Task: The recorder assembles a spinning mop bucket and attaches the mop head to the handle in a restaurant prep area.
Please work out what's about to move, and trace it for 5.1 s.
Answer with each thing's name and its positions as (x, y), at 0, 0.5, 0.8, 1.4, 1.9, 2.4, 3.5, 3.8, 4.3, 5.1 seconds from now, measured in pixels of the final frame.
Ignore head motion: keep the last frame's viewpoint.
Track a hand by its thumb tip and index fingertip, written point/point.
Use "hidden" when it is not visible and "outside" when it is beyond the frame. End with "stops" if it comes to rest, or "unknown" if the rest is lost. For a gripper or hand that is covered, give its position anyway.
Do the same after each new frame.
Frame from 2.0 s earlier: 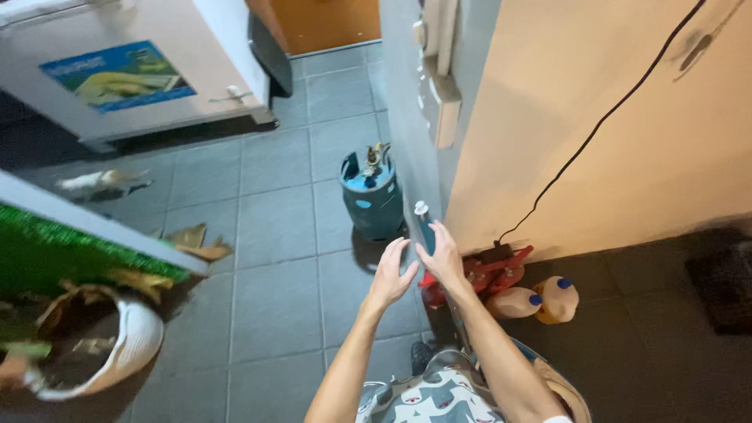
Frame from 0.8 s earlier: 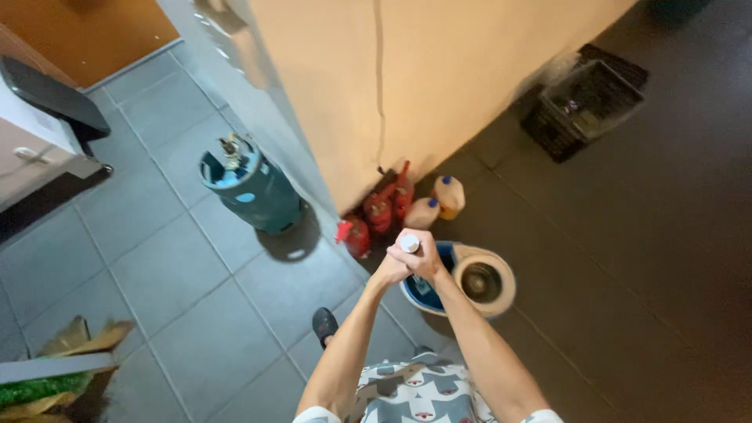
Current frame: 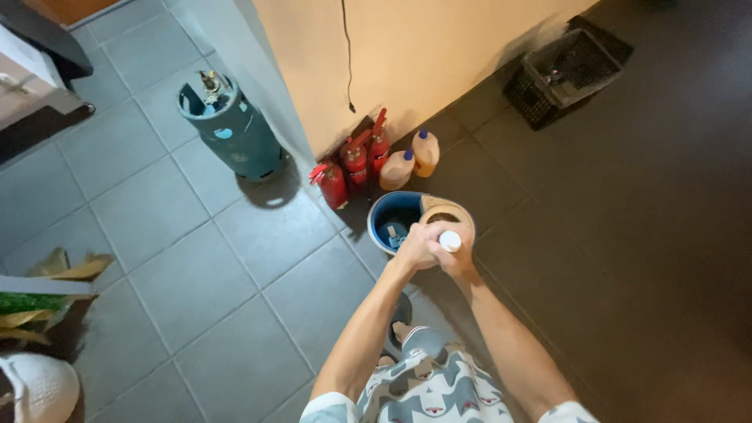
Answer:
spin mop with steel and blue handle: (425, 239) (481, 239) (536, 232) (545, 258) (621, 241) (651, 210) (558, 203) (549, 204) (454, 217) (310, 216)
blue and white spin mop bucket: (418, 226) (418, 226) (418, 226) (418, 226) (418, 226) (418, 226) (403, 234) (401, 236) (343, 228) (257, 234)
left hand: (452, 248)/(455, 232) (496, 245)/(486, 224) (539, 227)/(525, 210) (537, 251)/(523, 240) (599, 223)/(592, 228) (618, 207)/(609, 211) (551, 208)/(544, 206) (543, 208)/(536, 207) (437, 235)/(439, 236) (324, 226)/(329, 223)
right hand: (429, 243)/(431, 243) (498, 223)/(501, 223) (581, 207)/(587, 202) (611, 269)/(613, 263) outside outside (684, 182)/(674, 185) (679, 176)/(662, 183) (528, 218)/(535, 216) (351, 217)/(347, 218)

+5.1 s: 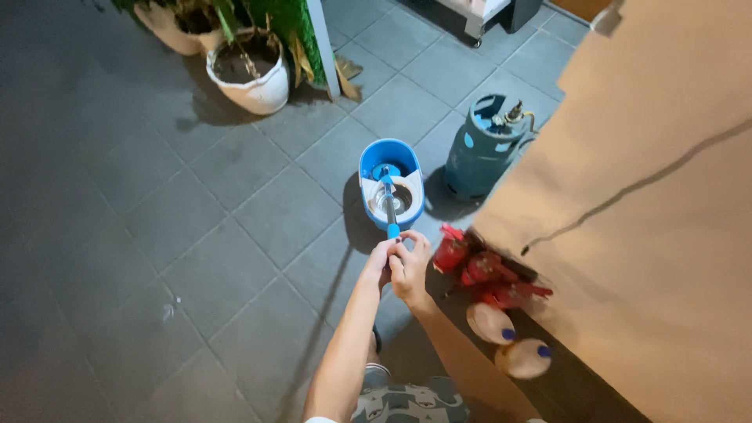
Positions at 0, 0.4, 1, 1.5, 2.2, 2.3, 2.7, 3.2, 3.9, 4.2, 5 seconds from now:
spin mop with steel and blue handle: (392, 221) (373, 144) (391, 62) (401, 14) outside outside outside outside outside outside outside
blue and white spin mop bucket: (391, 184) (377, 149) (378, 94) (380, 50) (370, 9) (368, 1) outside outside outside outside outside
left hand: (397, 237)/(401, 241) (385, 166)/(390, 173) (405, 85)/(408, 91) (413, 35)/(413, 43) outside outside outside outside outside outside outside
right hand: (391, 257)/(390, 253) (376, 164)/(374, 163) (401, 70)/(398, 70) (408, 23)/(413, 23) outside outside outside outside outside outside outside

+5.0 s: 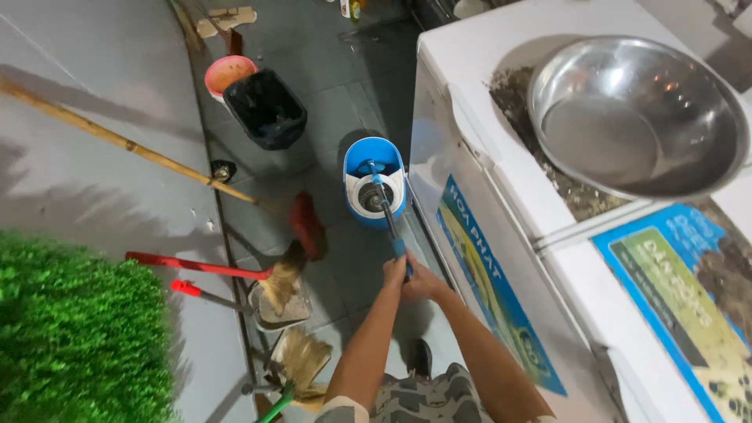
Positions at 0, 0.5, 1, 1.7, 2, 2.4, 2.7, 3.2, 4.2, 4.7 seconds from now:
spin mop with steel and blue handle: (392, 227) (382, 162) (359, 98) (347, 30) (348, 10) outside outside outside outside outside
blue and white spin mop bucket: (375, 181) (377, 125) (364, 79) (340, 39) (336, 17) outside outside outside outside outside
left hand: (405, 249)/(407, 259) (385, 187)/(392, 194) (361, 111)/(367, 109) (365, 48)/(362, 39) (367, 30)/(369, 21) (378, 3)/outside outside outside outside outside
right hand: (401, 292)/(407, 249) (381, 208)/(386, 178) (355, 124)/(359, 97) (341, 28)/(343, 23) (351, 4)/(355, 0) outside outside outside outside outside

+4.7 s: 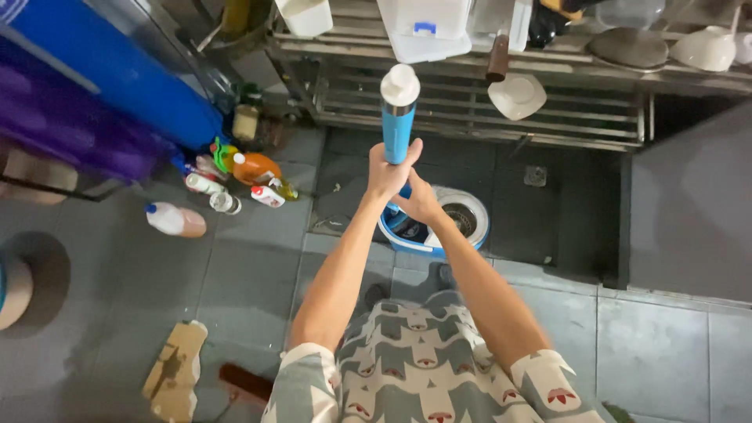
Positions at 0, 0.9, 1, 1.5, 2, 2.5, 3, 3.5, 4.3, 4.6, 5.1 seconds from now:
spin mop with steel and blue handle: (399, 170) (367, 145) (371, 146) (395, 148) (405, 147) (389, 138) (338, 151) (381, 140) (367, 137) (345, 136) (369, 176)
left hand: (419, 143)/(407, 163) (401, 175)/(392, 154) (391, 172)/(383, 149) (375, 188)/(368, 166) (381, 235)/(372, 217) (394, 207)/(391, 200) (373, 157)/(363, 171) (395, 152)/(388, 160) (386, 146)/(383, 156) (377, 147)/(371, 153) (394, 197)/(391, 194)
right hand: (391, 195)/(399, 166) (342, 148)/(350, 126) (360, 158)/(368, 113) (371, 134)/(379, 157) (353, 115)/(361, 143) (336, 113)/(340, 131) (359, 219)/(371, 231) (372, 225)/(381, 226) (370, 229)/(375, 231) (371, 231)/(385, 236) (339, 177)/(355, 107)

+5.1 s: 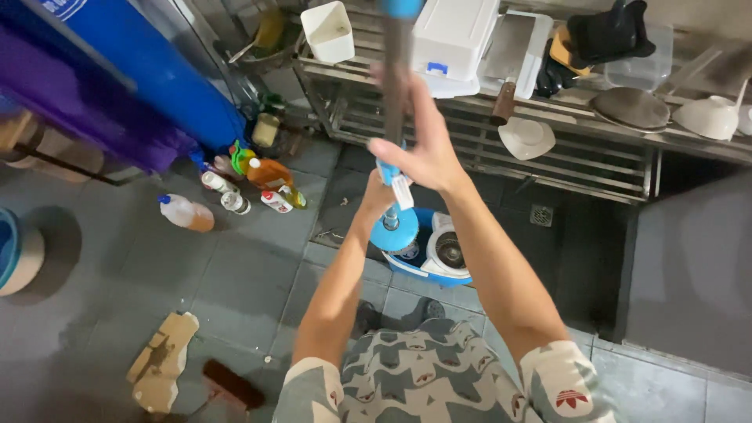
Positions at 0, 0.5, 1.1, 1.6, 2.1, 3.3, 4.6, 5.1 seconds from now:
spin mop with steel and blue handle: (392, 147) (344, 169) (324, 170) (324, 151) (327, 144) (262, 136) (265, 84) (265, 84)
left hand: (412, 176)/(409, 173) (366, 209)/(357, 205) (319, 204)/(315, 201) (317, 186)/(313, 176) (322, 167)/(320, 158) (228, 125)/(229, 106) (384, 230)/(390, 203) (494, 243)/(496, 211)
right hand: (371, 132)/(390, 67) (281, 156)/(298, 162) (249, 159)/(265, 171) (262, 132)/(275, 150) (283, 126)/(296, 134) (209, 112)/(230, 109) (366, 211)/(386, 207) (480, 224)/(498, 219)

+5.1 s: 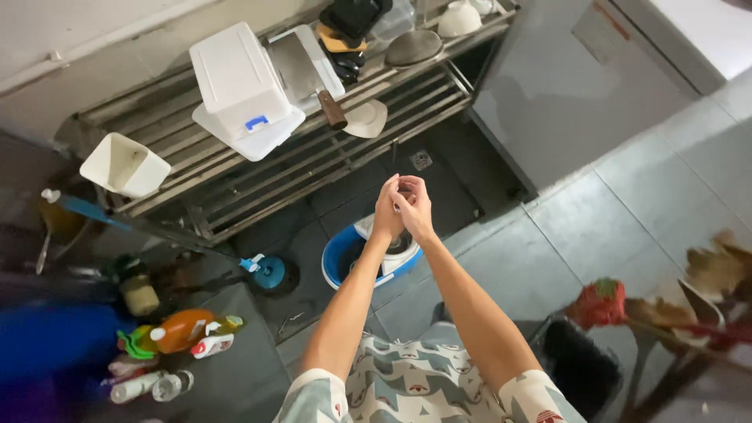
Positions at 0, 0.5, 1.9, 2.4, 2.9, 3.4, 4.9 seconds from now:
left hand: (413, 197)/(397, 175) (439, 175)/(427, 150) (386, 208)/(390, 195) (393, 231)/(396, 214) (409, 231)/(420, 222) (397, 223)/(409, 212) (377, 158)/(382, 151)
right hand: (392, 191)/(401, 179) (426, 158)/(430, 148) (435, 212)/(445, 203) (398, 233)/(403, 221) (418, 236)/(423, 223) (406, 225)/(408, 213) (386, 151)/(383, 148)

